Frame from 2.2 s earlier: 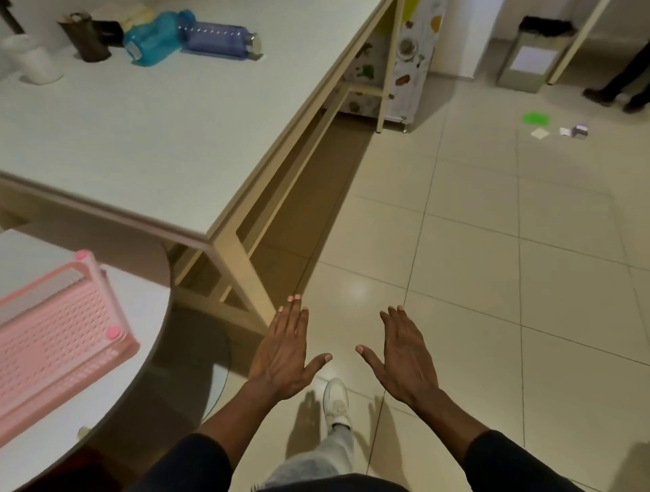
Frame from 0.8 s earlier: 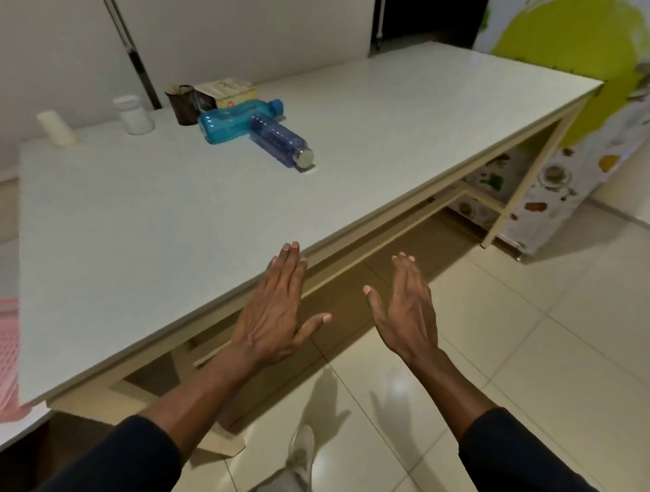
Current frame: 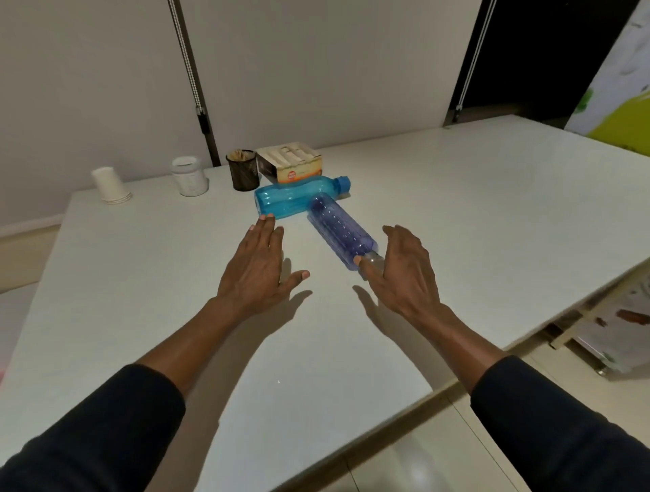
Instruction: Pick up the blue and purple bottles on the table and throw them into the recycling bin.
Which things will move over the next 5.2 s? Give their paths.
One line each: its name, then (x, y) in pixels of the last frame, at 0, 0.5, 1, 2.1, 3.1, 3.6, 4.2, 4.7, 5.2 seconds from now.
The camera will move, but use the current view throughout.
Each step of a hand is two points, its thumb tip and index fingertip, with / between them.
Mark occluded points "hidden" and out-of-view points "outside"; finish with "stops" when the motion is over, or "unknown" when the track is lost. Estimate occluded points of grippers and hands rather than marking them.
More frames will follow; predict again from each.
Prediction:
light blue plastic bottle: (299, 196) (299, 196) (305, 198) (104, 404) hidden outside outside outside outside
purple bottle with steel cap: (343, 233) (341, 233) (357, 233) (244, 333) outside outside outside outside outside
left hand: (308, 263)/(278, 221) (292, 223)/(281, 187) (300, 214)/(282, 187) (158, 444)/(66, 468) unknown
right hand: (361, 255)/(386, 228) (327, 229)/(347, 210) (348, 224)/(363, 207) (245, 358)/(245, 303) outside outside outside outside outside

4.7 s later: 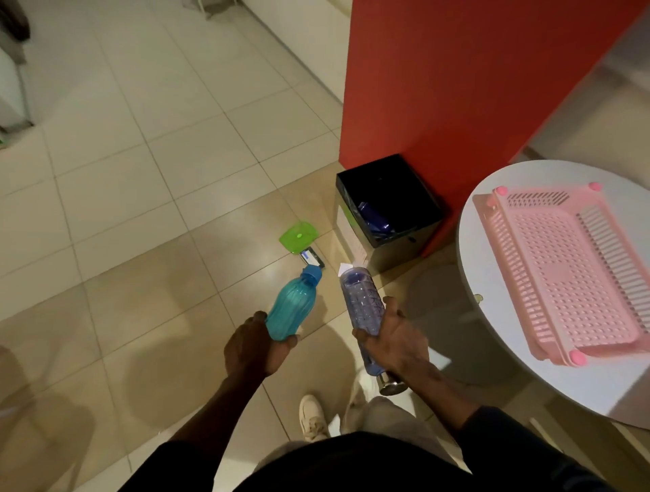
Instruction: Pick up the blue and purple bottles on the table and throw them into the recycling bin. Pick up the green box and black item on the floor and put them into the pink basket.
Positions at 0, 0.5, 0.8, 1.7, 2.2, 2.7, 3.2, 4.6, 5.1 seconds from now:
light blue plastic bottle: (291, 306) (313, 263) (329, 240) (378, 212) stops
purple bottle with steel cap: (369, 323) (375, 278) (387, 259) (397, 232) (392, 229) stops
left hand: (299, 335)/(270, 326) (334, 257)/(307, 248) (352, 226)/(326, 215) (386, 187)/(370, 182) (381, 199)/(373, 176) (349, 229)/(356, 198) (327, 236)/(331, 202) (218, 227)/(227, 195) (240, 225)/(248, 197)
right hand: (355, 327)/(385, 306) (373, 247)/(398, 243) (394, 221)/(411, 221) (396, 189)/(402, 201) (388, 216)/(404, 225) (363, 220)/(386, 213) (351, 236)/(376, 225) (233, 231)/(261, 223) (264, 228)/(288, 223)

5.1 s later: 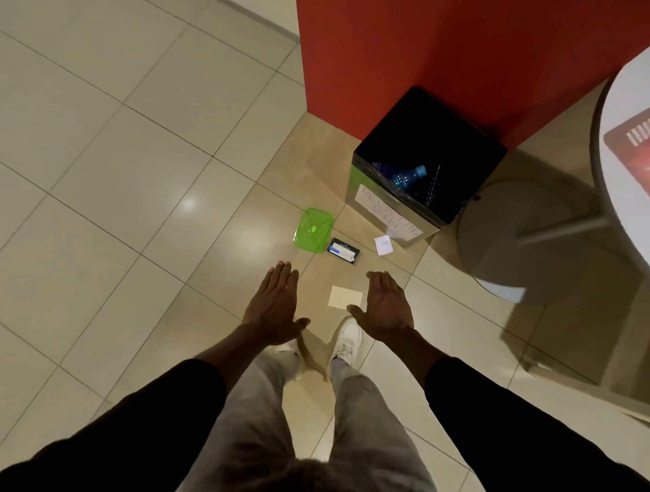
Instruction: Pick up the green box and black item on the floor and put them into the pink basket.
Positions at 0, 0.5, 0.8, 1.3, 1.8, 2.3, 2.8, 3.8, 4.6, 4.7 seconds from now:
shallow green plastic box: (313, 229) (313, 229) (313, 229) (314, 231) (305, 240) (320, 244) (354, 244) (538, 294) outside outside
small black box with white label: (343, 251) (343, 251) (343, 251) (339, 252) (346, 258) (381, 268) (428, 287) (627, 428) outside outside
left hand: (312, 314)/(293, 265) (311, 274)/(303, 245) (305, 256)/(294, 244) (296, 246)/(290, 244) (285, 258)/(282, 253) (283, 268)/(277, 263) (301, 267)/(294, 261) (468, 295)/(466, 287) outside outside
right hand: (348, 305)/(370, 277) (343, 278)/(358, 262) (336, 270)/(347, 255) (344, 263)/(345, 243) (345, 276)/(357, 254) (373, 292)/(396, 266) (400, 307)/(438, 290) (625, 436)/outside outside outside

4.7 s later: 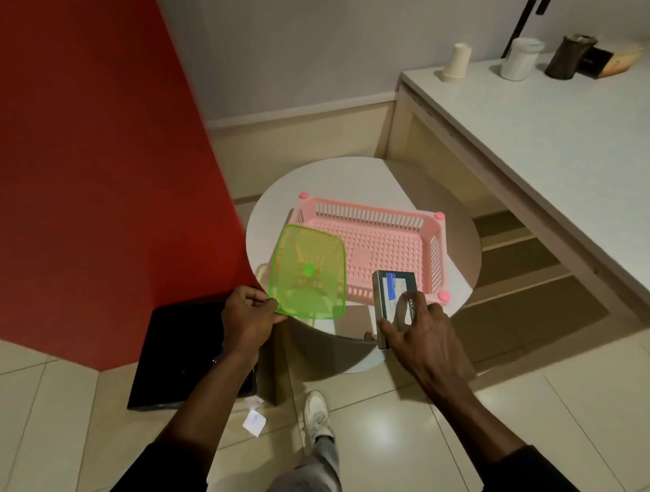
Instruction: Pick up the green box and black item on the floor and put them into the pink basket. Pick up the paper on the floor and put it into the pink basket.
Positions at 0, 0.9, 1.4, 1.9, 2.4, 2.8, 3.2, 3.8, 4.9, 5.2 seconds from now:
shallow green plastic box: (309, 271) (323, 242) (320, 250) (319, 254) (323, 250) (325, 245) stops
small black box with white label: (396, 304) (378, 253) (373, 251) (364, 249) (365, 246) (365, 240) stops
left hand: (271, 305)/(264, 304) (303, 240)/(296, 236) (348, 256)/(328, 240) (337, 261)/(322, 237) (337, 261)/(322, 237) (335, 253)/(318, 229) (296, 278)/(269, 252) (298, 435)/(245, 429) outside outside
right hand: (382, 319)/(411, 297) (369, 248)/(386, 238) (367, 243)/(384, 236) (363, 247)/(374, 235) (359, 246)/(371, 233) (352, 244)/(369, 229) (316, 261)/(331, 238) (302, 428)/(288, 376) outside/(217, 475) (245, 480)/(234, 449)

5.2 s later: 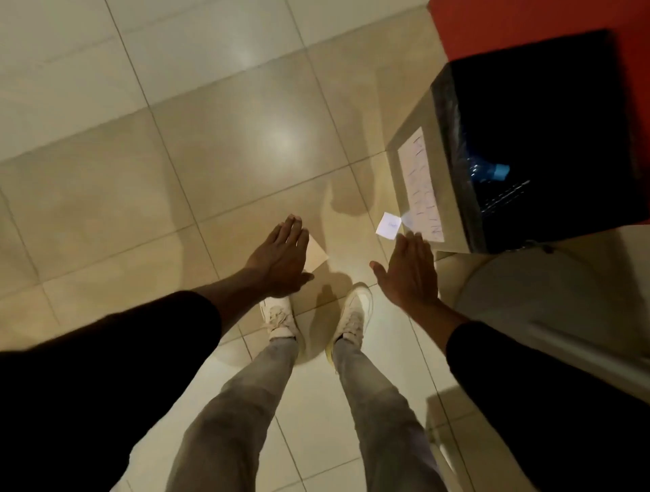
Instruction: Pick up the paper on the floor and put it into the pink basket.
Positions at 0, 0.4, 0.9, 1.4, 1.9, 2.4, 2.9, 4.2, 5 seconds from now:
beige paper sheet: (312, 255) (312, 255) (311, 249) (316, 255) (318, 259) (341, 272) (603, 335) outside outside
small white paper note: (389, 225) (389, 225) (380, 230) (374, 241) (379, 255) (486, 312) outside outside outside
left hand: (314, 273)/(302, 224) (308, 262)/(299, 237) (309, 258)/(295, 234) (307, 255)/(304, 248) (313, 259)/(304, 259) (329, 266)/(316, 261) (596, 324)/(551, 323) outside outside
right hand: (373, 265)/(404, 238) (380, 249)/(386, 231) (381, 232)/(386, 219) (378, 241)/(377, 236) (381, 247)/(384, 248) (499, 289)/(501, 289) outside outside outside

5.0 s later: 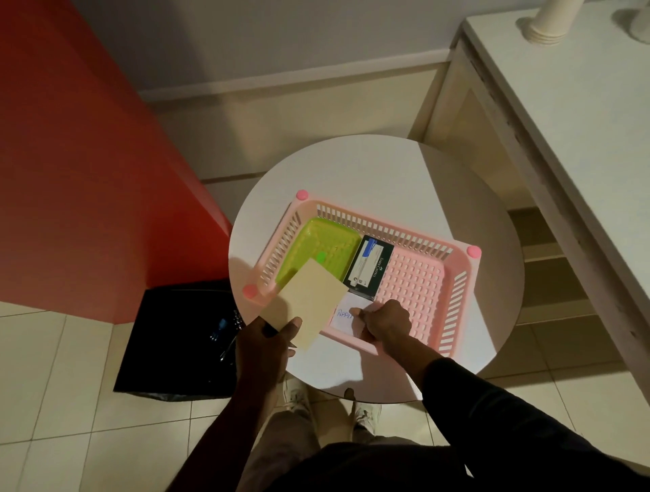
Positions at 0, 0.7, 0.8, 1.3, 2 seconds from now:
beige paper sheet: (305, 302) (412, 284) (414, 279) (403, 284) (398, 284)
left hand: (297, 320)/(286, 315) (379, 344)/(359, 318) (377, 362)/(351, 313) (365, 384)/(346, 318) (366, 381)/(351, 314)
right hand: (355, 307)/(372, 320) (421, 284)/(430, 279) (427, 278)/(437, 276) (416, 283)/(439, 272) (396, 305)/(408, 278)

